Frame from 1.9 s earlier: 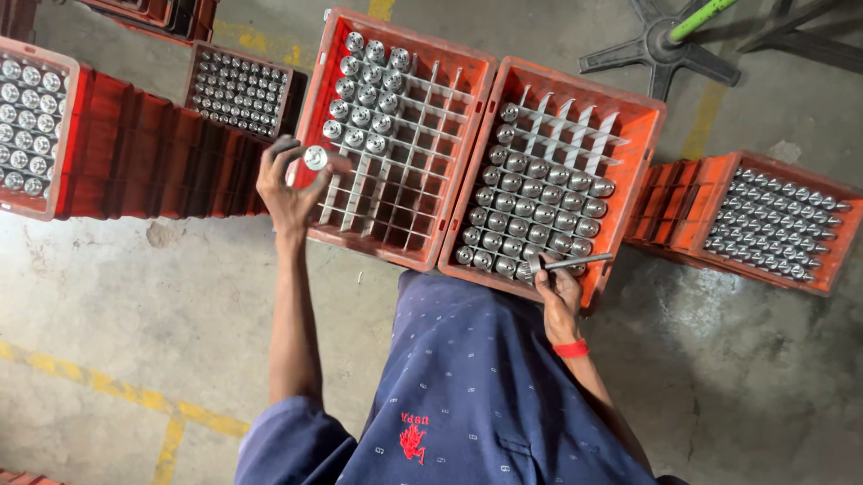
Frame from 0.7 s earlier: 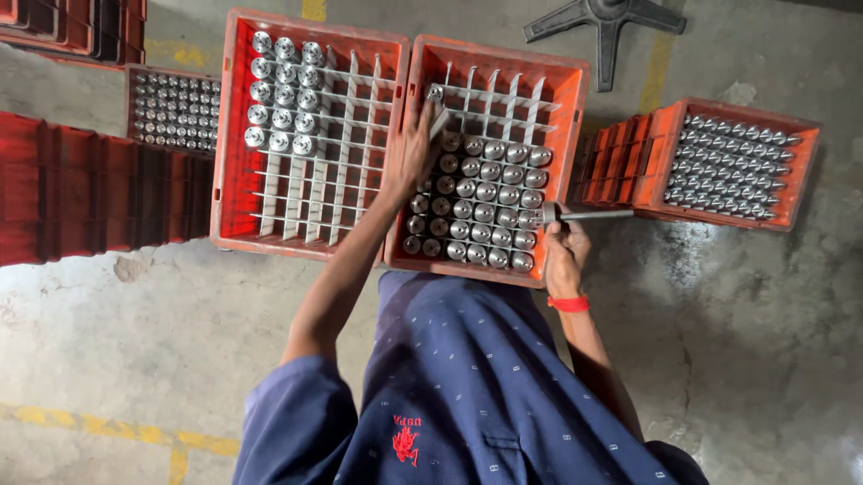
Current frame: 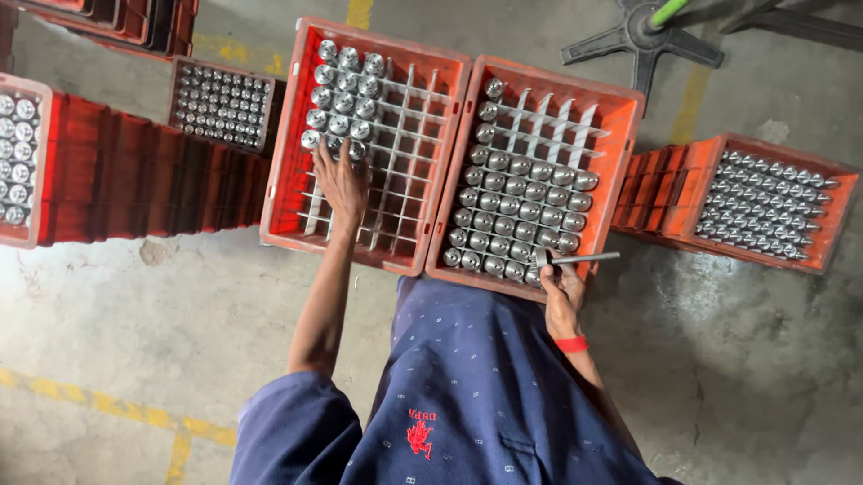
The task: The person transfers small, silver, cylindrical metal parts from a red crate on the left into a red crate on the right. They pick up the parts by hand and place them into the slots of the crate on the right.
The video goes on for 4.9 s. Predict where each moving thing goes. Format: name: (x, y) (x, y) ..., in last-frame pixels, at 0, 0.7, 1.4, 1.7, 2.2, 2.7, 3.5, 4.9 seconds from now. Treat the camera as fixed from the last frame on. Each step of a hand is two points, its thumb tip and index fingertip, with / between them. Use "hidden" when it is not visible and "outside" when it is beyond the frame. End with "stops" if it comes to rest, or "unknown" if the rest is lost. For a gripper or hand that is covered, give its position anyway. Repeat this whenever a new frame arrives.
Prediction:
metal gauge tool with rod handle: (572, 259) (536, 235) (592, 234) (592, 239) (570, 252) (552, 257) (552, 242) (557, 258)
silver cylindrical metal part: (356, 150) (441, 217) (496, 221) (499, 143) (505, 139) stops
silver cylindrical metal part: (333, 143) (333, 143) (333, 143) (333, 143) (333, 143) (316, 155) (506, 264) (526, 143)
silver cylindrical metal part: (310, 139) (310, 139) (310, 139) (310, 139) (310, 139) (310, 139) (310, 139) (299, 158)
left hand: (368, 158)/(351, 134) (452, 224)/(452, 207) (507, 236)/(494, 204) (482, 158)/(506, 135) (351, 153)/(326, 126) (337, 166)/(319, 145) (513, 284)/(506, 260) (325, 165)/(301, 145)
right hand: (542, 267)/(548, 250) (504, 254)/(509, 229) (558, 242)/(561, 223) (561, 245)/(566, 227) (537, 260)/(543, 243) (522, 268)/(526, 250) (530, 260)/(528, 238) (528, 268)/(530, 250)

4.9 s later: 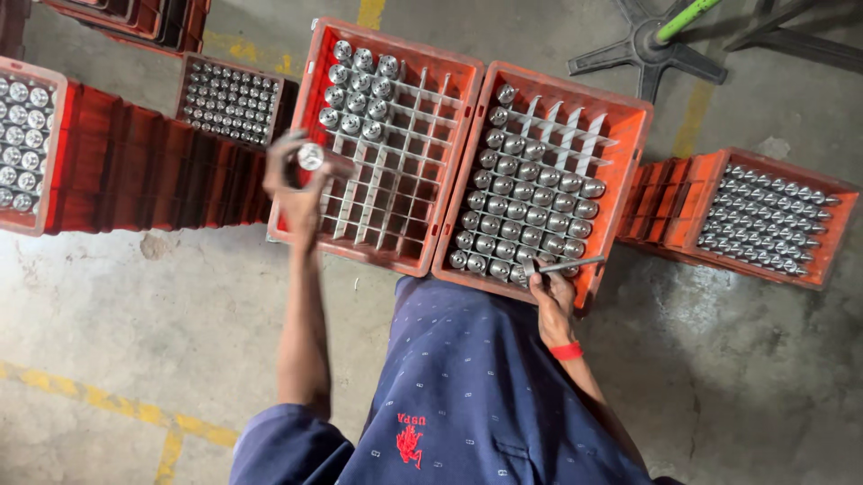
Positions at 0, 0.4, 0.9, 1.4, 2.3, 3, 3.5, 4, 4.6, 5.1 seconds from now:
metal gauge tool with rod handle: (561, 265) (542, 238) (598, 243) (595, 262) (559, 259) (561, 255) (621, 253) (595, 269) (563, 261) (540, 252)
silver cylindrical metal part: (311, 156) (481, 261) (515, 242) (555, 158) stops
silver cylindrical metal part: (372, 129) (372, 129) (372, 129) (372, 129) (383, 171) (512, 277) (572, 163) stops
silver cylindrical metal part: (351, 124) (351, 124) (351, 124) (351, 124) (351, 124) (351, 124) (351, 124) (351, 124) (340, 141) (491, 270)
left hand: (336, 164)/(314, 144) (487, 275)/(482, 261) (526, 262)/(514, 231) (523, 171)/(538, 151) (417, 176)/(411, 175) (516, 298)/(518, 275) (552, 170)/(593, 145) (391, 145)/(381, 111) (362, 157)/(336, 133) (497, 288)/(495, 266)
right hand: (531, 274)/(534, 257) (513, 261)/(514, 237) (567, 252)/(565, 232) (565, 267)/(569, 249) (531, 270)/(534, 252) (536, 278)/(534, 251) (587, 257)/(594, 239) (564, 273)/(569, 256) (532, 269)/(536, 252) (515, 276)/(516, 245)

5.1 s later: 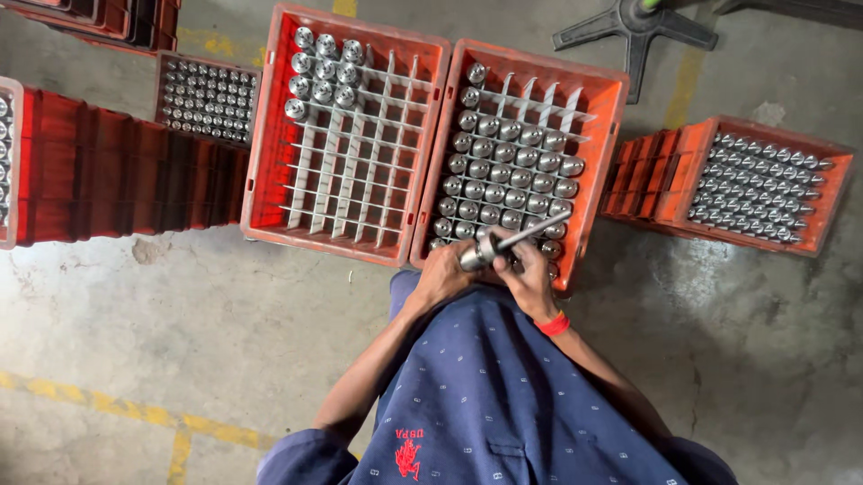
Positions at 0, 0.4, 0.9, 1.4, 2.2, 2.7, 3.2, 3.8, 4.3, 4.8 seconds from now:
metal gauge tool with rod handle: (520, 234) (591, 226) (595, 244) (567, 241) (526, 229) (542, 249) (618, 238) (589, 260) (558, 250) (524, 235)
silver cylindrical metal part: (473, 256) (508, 226) (579, 143) stops
silver cylindrical metal part: (295, 109) (295, 109) (295, 109) (297, 108) (470, 253) (493, 261) (487, 112) (494, 102) stops
silver cylindrical metal part: (344, 96) (344, 96) (344, 96) (344, 96) (344, 96) (344, 96) (344, 96) (346, 94) (331, 118) (472, 259)
left hand: (481, 274)/(478, 251) (520, 243)/(505, 213) (540, 163)/(554, 140) (315, 107)/(290, 89) (477, 271)/(474, 255) (500, 280)/(493, 261) (487, 133)/(479, 96) (359, 103)/(338, 75) (362, 135)/(344, 111) (479, 273)/(480, 258)
right hand: (495, 260)/(497, 229) (556, 238)/(559, 218) (561, 249)/(562, 233) (538, 250)/(543, 232) (497, 252)/(499, 222) (515, 274)/(516, 238) (586, 242)/(592, 225) (556, 266)/(562, 247) (528, 258)/(531, 240) (497, 261)/(497, 229)

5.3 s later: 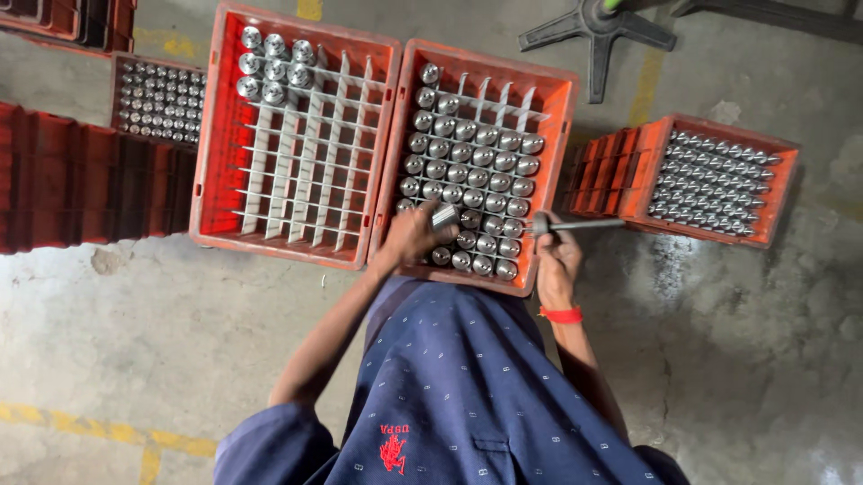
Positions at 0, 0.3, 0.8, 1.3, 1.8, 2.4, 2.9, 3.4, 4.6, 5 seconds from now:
metal gauge tool with rod handle: (573, 225) (574, 235) (548, 258) (529, 254) (480, 217) (507, 235) (563, 224) (547, 244) (482, 235) (480, 228)
silver cylindrical metal part: (444, 217) (460, 110) (471, 111) (471, 111) (471, 111) (471, 111) (471, 111) (479, 105) (470, 106) (470, 106)
silver cylindrical metal part: (272, 93) (272, 93) (276, 91) (253, 102) (423, 246) (463, 259) (442, 76) (453, 79) stops
silver cylindrical metal part: (248, 86) (248, 86) (248, 86) (248, 86) (248, 86) (248, 86) (248, 86) (248, 86) (328, 157) (435, 249)
left hand: (459, 231)/(439, 201) (458, 123)/(467, 89) (316, 114)/(299, 73) (281, 116)/(249, 96) (432, 259)/(427, 238) (472, 277)/(469, 253) (439, 92)/(435, 52) (480, 115)/(493, 84) (361, 168)/(355, 174) (447, 266)/(441, 247)
right hand: (540, 235)/(543, 215) (548, 243)/(552, 223) (517, 265)/(524, 243) (501, 260)/(505, 241) (449, 245)/(453, 216) (484, 260)/(484, 234) (541, 227)/(535, 216) (518, 250)/(516, 237) (465, 244)/(465, 229) (452, 252)/(456, 220)

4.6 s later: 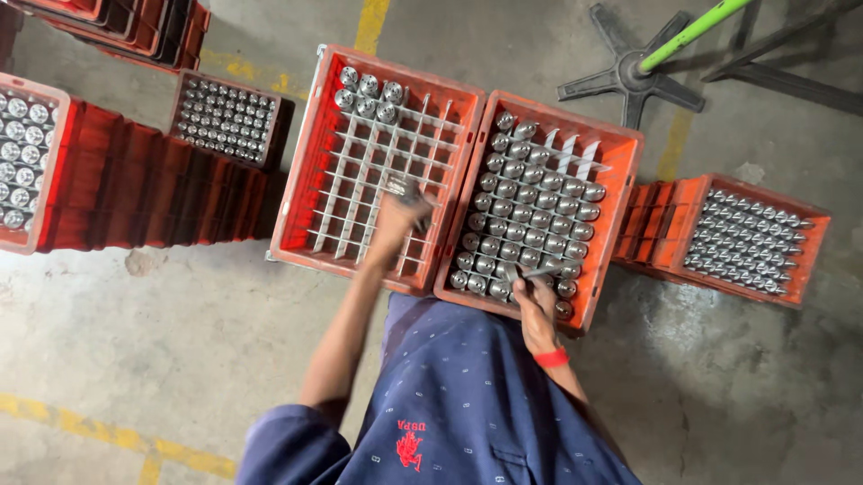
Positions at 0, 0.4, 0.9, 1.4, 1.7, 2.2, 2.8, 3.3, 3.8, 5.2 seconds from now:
metal gauge tool with rod handle: (531, 273) (539, 268) (613, 268) (601, 299) (592, 300) (568, 288) (538, 280) (635, 276) (599, 300) (551, 279)
silver cylindrical metal part: (402, 190) (489, 284) (509, 219) (546, 136) stops
silver cylindrical metal part: (387, 113) (387, 113) (387, 113) (387, 113) (387, 113) (386, 157) (497, 294) (551, 167) (560, 162) (560, 162)
silver cylindrical metal part: (392, 93) (392, 93) (392, 93) (392, 93) (392, 93) (392, 93) (392, 93) (392, 93) (392, 93) (498, 288)
left hand: (430, 202)/(422, 207) (498, 300)/(492, 282) (517, 225)/(504, 199) (498, 160)/(501, 147) (402, 112)/(375, 84) (391, 170)/(398, 155) (506, 312)/(505, 289) (546, 188)/(547, 152) (465, 129)/(474, 118) (503, 298)/(499, 280)
right hand: (515, 281)/(514, 267) (513, 288)/(515, 258) (582, 270)/(584, 255) (573, 298)/(574, 283) (563, 301)/(569, 283) (539, 293)/(543, 276) (515, 305)/(514, 272) (606, 275)/(609, 260) (568, 298)/(567, 286) (522, 294)/(526, 267)

